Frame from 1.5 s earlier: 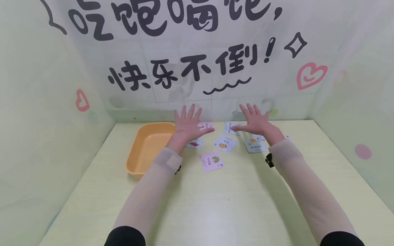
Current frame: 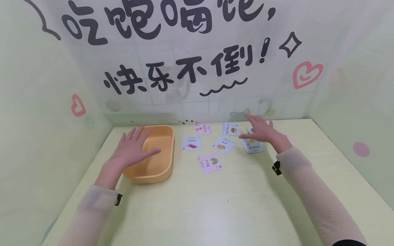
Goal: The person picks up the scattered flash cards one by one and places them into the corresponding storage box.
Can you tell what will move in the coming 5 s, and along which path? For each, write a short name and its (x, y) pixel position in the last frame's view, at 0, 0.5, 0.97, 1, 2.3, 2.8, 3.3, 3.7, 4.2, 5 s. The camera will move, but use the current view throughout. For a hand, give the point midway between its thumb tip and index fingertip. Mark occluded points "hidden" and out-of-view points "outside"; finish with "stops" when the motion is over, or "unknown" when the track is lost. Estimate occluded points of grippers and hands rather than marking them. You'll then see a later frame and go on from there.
left hand: (150, 138) (136, 153) (134, 157) (134, 157) unknown

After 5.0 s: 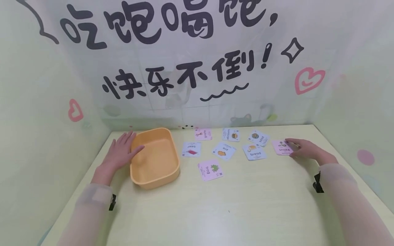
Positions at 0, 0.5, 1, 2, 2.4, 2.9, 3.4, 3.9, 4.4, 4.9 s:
pink snake flash card: (283, 148) (283, 148) (281, 147) (279, 139) (244, 135) (207, 139) (184, 147) (173, 156) (169, 160) (169, 167)
left hand: (134, 139) (136, 139) (140, 138) (145, 141) (148, 141) (148, 141) unknown
right hand: (281, 148) (280, 147) (280, 148) (279, 133) (244, 129) (209, 132) (186, 138) (174, 146) (169, 151) (171, 152)

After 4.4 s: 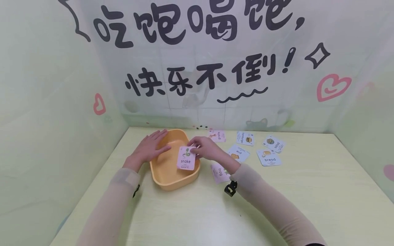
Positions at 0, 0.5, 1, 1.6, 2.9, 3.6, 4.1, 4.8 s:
pink snake flash card: (187, 158) (186, 164) (179, 171) stops
right hand: (184, 149) (186, 150) (192, 149) (203, 148) (229, 149) (243, 147) (252, 148) (261, 153)

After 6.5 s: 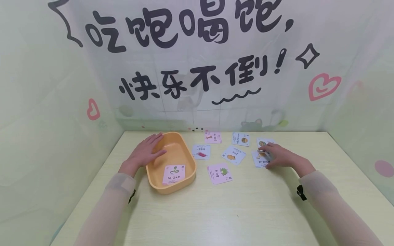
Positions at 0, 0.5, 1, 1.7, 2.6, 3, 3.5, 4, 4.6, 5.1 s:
blue bread flash card: (263, 159) (263, 159) (263, 159) (264, 156) (265, 152) (263, 150) (259, 149) (251, 146) (237, 144) (217, 143)
right hand: (256, 159) (256, 159) (257, 158) (258, 156) (264, 147) (264, 145) (259, 144) (251, 141) (237, 137) (217, 136)

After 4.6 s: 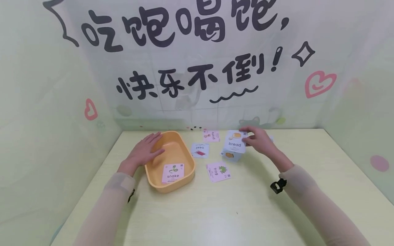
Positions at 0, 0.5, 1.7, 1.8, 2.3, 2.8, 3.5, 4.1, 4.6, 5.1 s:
blue bread flash card: (235, 141) (215, 141) (176, 163) (176, 164) (176, 169) (172, 176) stops
right hand: (235, 135) (215, 134) (173, 154) (173, 155) (173, 158) (180, 154) (205, 144) (220, 142) (225, 145) (227, 148)

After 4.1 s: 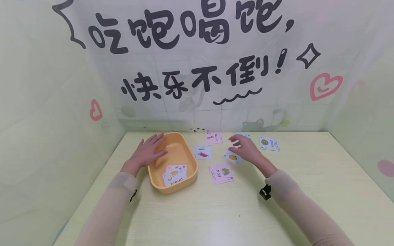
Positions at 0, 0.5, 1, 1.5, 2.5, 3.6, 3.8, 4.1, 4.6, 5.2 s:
blue pie flash card: (233, 156) (233, 156) (233, 156) (233, 156) (233, 153) (235, 153) (235, 152) (233, 150) (232, 145) (227, 139)
right hand: (223, 144) (228, 147) (230, 149) (230, 154) (230, 152) (234, 148) (234, 146) (234, 144) (231, 140) (227, 134)

